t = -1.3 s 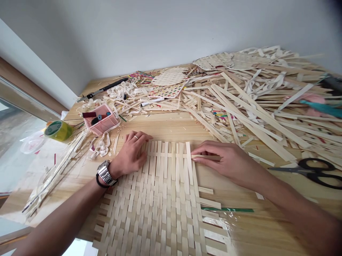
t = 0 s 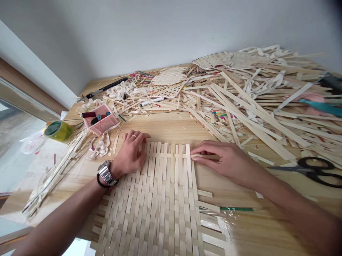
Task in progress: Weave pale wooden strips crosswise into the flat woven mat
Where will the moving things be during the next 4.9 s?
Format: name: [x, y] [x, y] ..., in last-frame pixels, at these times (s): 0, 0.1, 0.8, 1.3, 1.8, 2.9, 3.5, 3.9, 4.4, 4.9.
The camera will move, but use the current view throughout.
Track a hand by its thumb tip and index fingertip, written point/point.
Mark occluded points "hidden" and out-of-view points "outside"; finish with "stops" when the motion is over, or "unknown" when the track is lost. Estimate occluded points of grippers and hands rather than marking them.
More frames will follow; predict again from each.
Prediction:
large woven mat of pale wooden strips: [157, 203] [157, 202] [155, 204] [154, 206] [157, 201] [162, 199] [175, 198] stops
left hand: [142, 153]/[150, 140] [141, 153]/[150, 140] [139, 153]/[149, 142] [141, 152]/[152, 142] [141, 148]/[149, 142] [144, 146]/[149, 139] [153, 158]/[157, 144] [154, 160]/[156, 147] [154, 157]/[152, 144] [153, 153]/[150, 144]

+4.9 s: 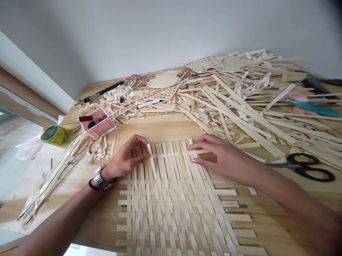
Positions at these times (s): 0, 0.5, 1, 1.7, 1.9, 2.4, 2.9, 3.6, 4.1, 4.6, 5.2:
large woven mat of pale wooden strips: [174, 199] [174, 200] [173, 201] [172, 202] [173, 202] [173, 202] [171, 204] stops
left hand: [150, 155]/[147, 146] [147, 159]/[149, 147] [146, 159]/[149, 148] [141, 155]/[147, 149] [142, 158]/[147, 150] [141, 159]/[148, 149] [138, 159]/[148, 148] [137, 158]/[148, 150] [137, 157]/[148, 152] stops
right hand: [193, 157]/[188, 152] [200, 149]/[191, 146] [198, 151]/[191, 148] [198, 151]/[199, 154] [197, 152]/[199, 154] [195, 152]/[199, 152] [196, 151]/[203, 153] [194, 153]/[199, 154] [195, 152]/[202, 155] [196, 152]/[201, 155] [196, 151]/[200, 152]

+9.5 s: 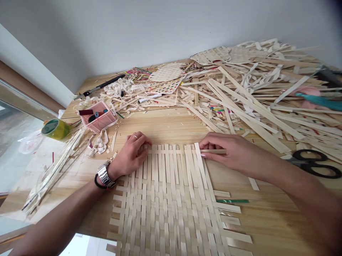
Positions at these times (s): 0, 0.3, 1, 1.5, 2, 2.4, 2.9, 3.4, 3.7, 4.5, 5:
left hand: [144, 150]/[150, 147] [144, 150]/[151, 148] [145, 149]/[150, 148] [145, 149]/[150, 148] [145, 151]/[150, 148] [146, 151]/[151, 148] [145, 151]/[150, 148] [145, 151]/[150, 148] [145, 152]/[150, 148] [144, 151]/[151, 148] [145, 141]/[148, 145]

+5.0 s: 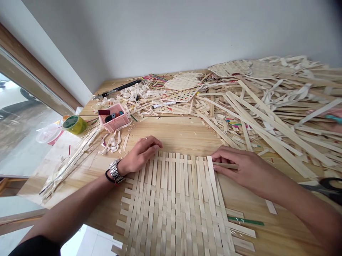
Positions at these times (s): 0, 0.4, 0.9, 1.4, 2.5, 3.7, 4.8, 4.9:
large woven mat of pale wooden strips: [173, 209] [170, 206] [171, 207] [170, 207] [173, 212] [176, 196] [175, 201] [176, 200]
pale flat wooden strip: [187, 161] [186, 161] [190, 162] [192, 161] [199, 159] [184, 147] [177, 158] [177, 159]
left hand: [158, 145]/[161, 149] [157, 140]/[159, 148] [149, 134]/[157, 146] [149, 134]/[158, 147] [149, 171]/[153, 145] [147, 151]/[150, 137] [169, 182]/[170, 160] [178, 196]/[180, 167]
right hand: [211, 162]/[212, 164] [210, 162]/[213, 165] [212, 164]/[214, 167] [219, 164]/[223, 167] [228, 161]/[230, 165] [213, 169]/[213, 142] [213, 193]/[207, 162] [214, 191]/[206, 159]

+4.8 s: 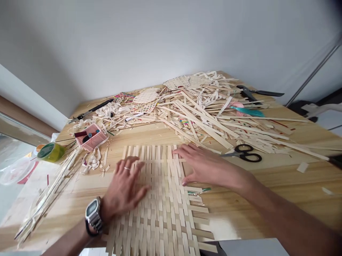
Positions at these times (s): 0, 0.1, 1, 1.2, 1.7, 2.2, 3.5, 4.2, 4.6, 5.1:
large woven mat of pale wooden strips: [154, 196] [155, 195] [151, 180] [152, 180] [152, 181] [151, 181] [150, 178] [152, 184] stops
pale flat wooden strip: [152, 161] [152, 161] [148, 153] [149, 153] [148, 153] [148, 153] [143, 153] [148, 156] [150, 156] [153, 156]
left hand: [146, 182]/[144, 163] [156, 192]/[153, 166] [147, 165]/[148, 154] [147, 165]/[148, 154] [147, 165]/[147, 155] [146, 165]/[146, 154] [145, 165]/[145, 154] [147, 167]/[148, 156] stops
right hand: [181, 180]/[173, 158] [182, 179]/[172, 155] [175, 164]/[170, 147] [176, 165]/[172, 148] [176, 164]/[172, 150] [176, 163]/[171, 152] [173, 160]/[165, 149] [177, 150]/[174, 148] [177, 153]/[178, 153] [182, 152]/[183, 156]

